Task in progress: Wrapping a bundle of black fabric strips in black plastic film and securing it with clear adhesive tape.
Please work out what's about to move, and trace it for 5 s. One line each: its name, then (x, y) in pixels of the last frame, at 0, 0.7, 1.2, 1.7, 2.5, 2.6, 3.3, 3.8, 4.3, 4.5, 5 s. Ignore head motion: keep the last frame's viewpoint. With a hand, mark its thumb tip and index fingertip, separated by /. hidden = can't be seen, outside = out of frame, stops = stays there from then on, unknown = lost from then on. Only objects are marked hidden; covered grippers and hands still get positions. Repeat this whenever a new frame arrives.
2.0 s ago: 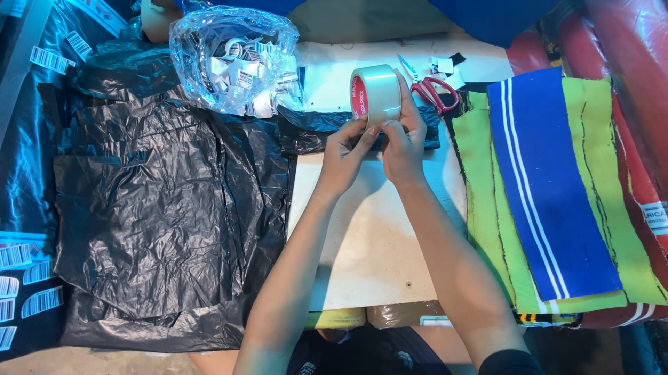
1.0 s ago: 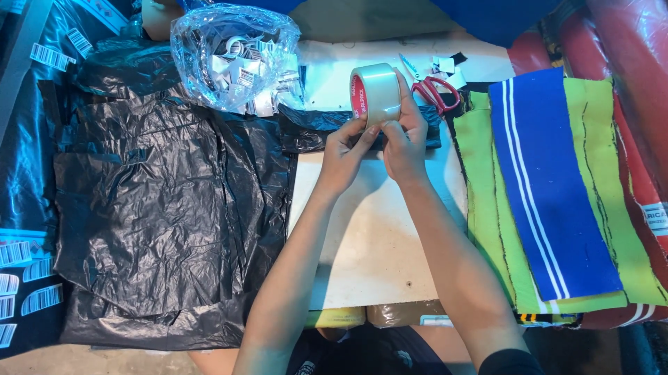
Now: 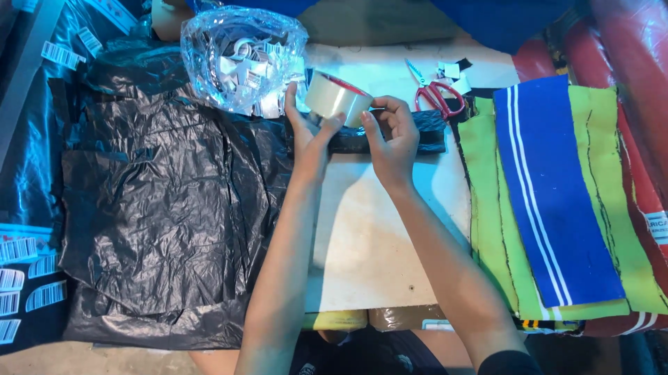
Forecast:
roll of clear adhesive tape: (338, 100) (336, 106) (341, 110) (338, 108) (344, 119) (345, 118) (345, 122) (343, 118) (350, 124) stops
left hand: (343, 111)/(291, 81) (347, 122)/(322, 88) (355, 130)/(330, 100) (348, 125)/(323, 96) (349, 127)/(330, 100) (350, 127)/(332, 100) (346, 128)/(330, 101) (348, 127)/(330, 100) (356, 134)/(337, 104) (354, 133)/(336, 105) (350, 134)/(334, 106)
right hand: (363, 116)/(375, 101) (368, 109)/(368, 97) (372, 114)/(374, 115) (371, 113)/(370, 94) (373, 123)/(362, 91) (376, 121)/(363, 90) (373, 127)/(363, 97) (372, 120)/(362, 90) (379, 119)/(368, 102) (380, 118)/(364, 99) (373, 121)/(362, 107)

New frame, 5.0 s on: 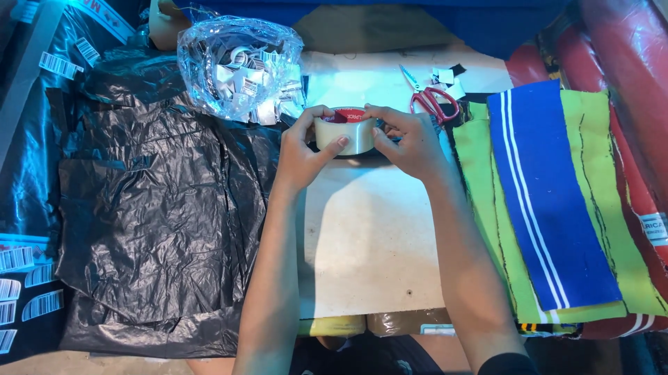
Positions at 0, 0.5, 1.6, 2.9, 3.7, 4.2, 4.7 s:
roll of clear adhesive tape: (345, 131) (343, 130) (343, 118) (336, 116) (345, 135) stops
right hand: (370, 126)/(360, 113) (370, 125)/(357, 111) (374, 119)/(374, 120) (367, 114)/(366, 114) (374, 126)/(361, 120) stops

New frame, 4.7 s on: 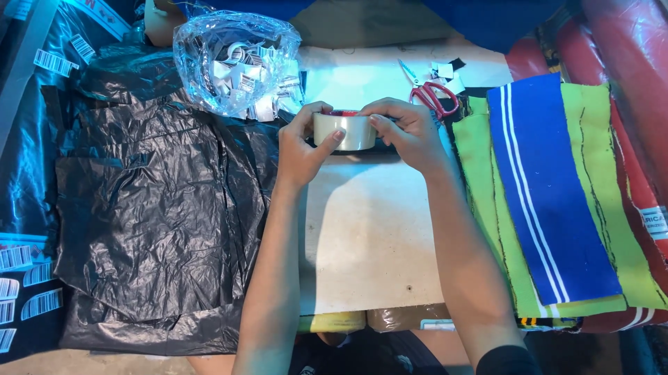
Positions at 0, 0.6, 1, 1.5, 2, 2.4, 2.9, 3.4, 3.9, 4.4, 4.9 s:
roll of clear adhesive tape: (344, 130) (342, 127) (338, 125) (339, 124) (342, 126) (342, 127) (339, 126) (331, 112) (334, 110) (338, 115) (332, 111)
left hand: (343, 130)/(330, 106) (338, 125)/(327, 105) (326, 120)/(321, 104) (332, 121)/(322, 102) (336, 123)/(326, 102) (334, 123)/(324, 102) (331, 121)/(322, 103) (331, 117)/(311, 96) (347, 123)/(312, 92) (352, 127)/(316, 96) (347, 123)/(310, 96)
right hand: (371, 115)/(360, 114) (371, 113)/(357, 104) (365, 129)/(352, 99) (364, 135)/(351, 105) (366, 133)/(351, 100) (366, 138)/(355, 108) (363, 138)/(354, 108) (379, 108)/(372, 87) (368, 110)/(366, 108) (373, 116)/(372, 120) (367, 107)/(365, 105)

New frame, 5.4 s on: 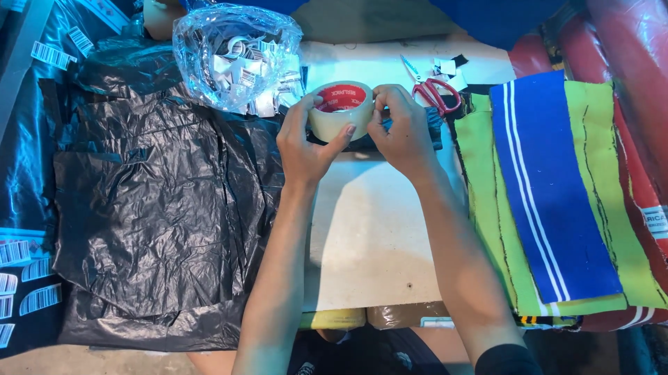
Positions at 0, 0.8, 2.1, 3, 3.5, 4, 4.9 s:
roll of clear adhesive tape: (340, 110) (333, 106) (336, 124) (358, 185) (356, 190) (360, 184) (341, 133)
red-handled scissors: (430, 89) (430, 89) (430, 89) (430, 89) (430, 89) (427, 89) (413, 109)
left hand: (353, 123)/(317, 92) (347, 118)/(308, 89) (322, 123)/(320, 109) (382, 180)/(386, 151) (380, 182)/(395, 166) (377, 181)/(393, 157) (358, 138)/(351, 93)
right hand: (374, 108)/(375, 112) (363, 103)/(360, 91) (394, 114)/(385, 123) (396, 153)/(392, 162) (411, 133)/(404, 138) (432, 100)/(440, 92) (418, 137)/(416, 107)

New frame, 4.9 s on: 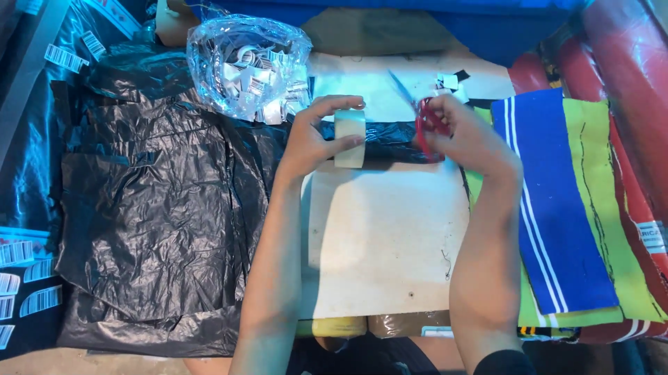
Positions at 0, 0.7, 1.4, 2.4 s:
red-handled scissors: (421, 118) (410, 129) (396, 128) (483, 132)
right hand: (423, 144)/(422, 116) (413, 149)/(413, 118) (400, 147)/(401, 118) (391, 147)/(396, 127)

